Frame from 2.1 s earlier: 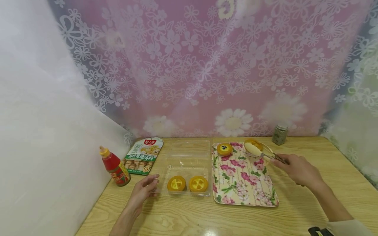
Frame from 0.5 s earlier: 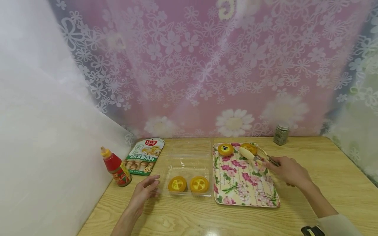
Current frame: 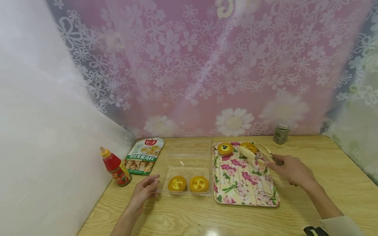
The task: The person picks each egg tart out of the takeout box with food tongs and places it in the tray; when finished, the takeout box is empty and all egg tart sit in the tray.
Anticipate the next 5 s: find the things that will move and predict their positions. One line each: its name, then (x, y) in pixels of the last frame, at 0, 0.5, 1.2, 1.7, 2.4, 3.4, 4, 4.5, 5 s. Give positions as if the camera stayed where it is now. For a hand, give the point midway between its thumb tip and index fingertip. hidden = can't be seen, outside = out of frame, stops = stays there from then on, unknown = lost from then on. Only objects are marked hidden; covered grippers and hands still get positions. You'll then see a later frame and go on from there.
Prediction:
food tongs with cream tips: (264, 157) (265, 152) (242, 161) (224, 172) (205, 176) (199, 175) (194, 179) stops
yellow egg tart: (177, 184) (177, 184) (177, 184) (177, 184) (177, 184) (178, 180) (178, 178) (178, 177) (179, 175)
right hand: (271, 159) (272, 153) (249, 160) (230, 172) (211, 175) (202, 175) (199, 178) stops

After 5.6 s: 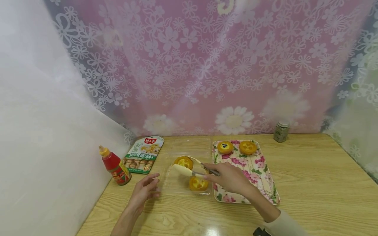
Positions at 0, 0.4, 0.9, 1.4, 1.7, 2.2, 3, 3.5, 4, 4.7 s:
food tongs with cream tips: (201, 170) (212, 167) (226, 164) (238, 163) (240, 165) (243, 167) (244, 169) (244, 169) (245, 166) (236, 169)
yellow egg tart: (184, 164) (194, 159) (209, 154) (221, 152) (225, 155) (229, 159) stops
right hand: (206, 171) (217, 169) (231, 164) (242, 163) (246, 165) (249, 168) (249, 171) (249, 171) (252, 169) (242, 168)

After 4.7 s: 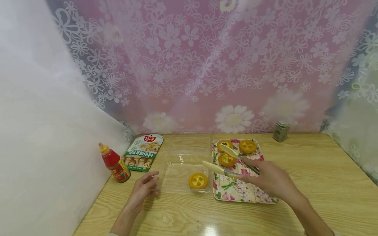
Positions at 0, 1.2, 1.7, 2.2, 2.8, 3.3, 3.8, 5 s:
food tongs with cream tips: (236, 167) (214, 173) (211, 172) (211, 170) (211, 171) (211, 169) (216, 164) (262, 160)
yellow egg tart: (198, 181) (198, 181) (199, 175) (199, 172) (199, 171) (198, 168) (201, 162) (244, 152)
right hand: (242, 166) (218, 172) (214, 172) (214, 170) (214, 173) (214, 170) (221, 165) (268, 159)

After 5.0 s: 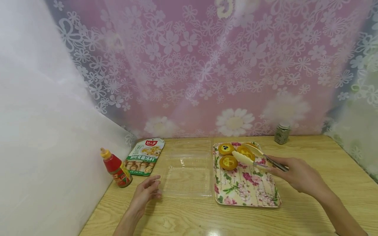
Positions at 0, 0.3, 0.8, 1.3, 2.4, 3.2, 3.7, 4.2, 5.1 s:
food tongs with cream tips: (263, 163) (268, 165) (271, 171) (268, 172) (268, 173) (304, 171) (320, 172) (324, 178) (324, 178)
yellow egg tart: (245, 155) (251, 159) (255, 164) stops
right hand: (269, 162) (276, 166) (277, 173) (275, 174) (276, 174) (316, 174) (333, 179) (337, 186) unknown

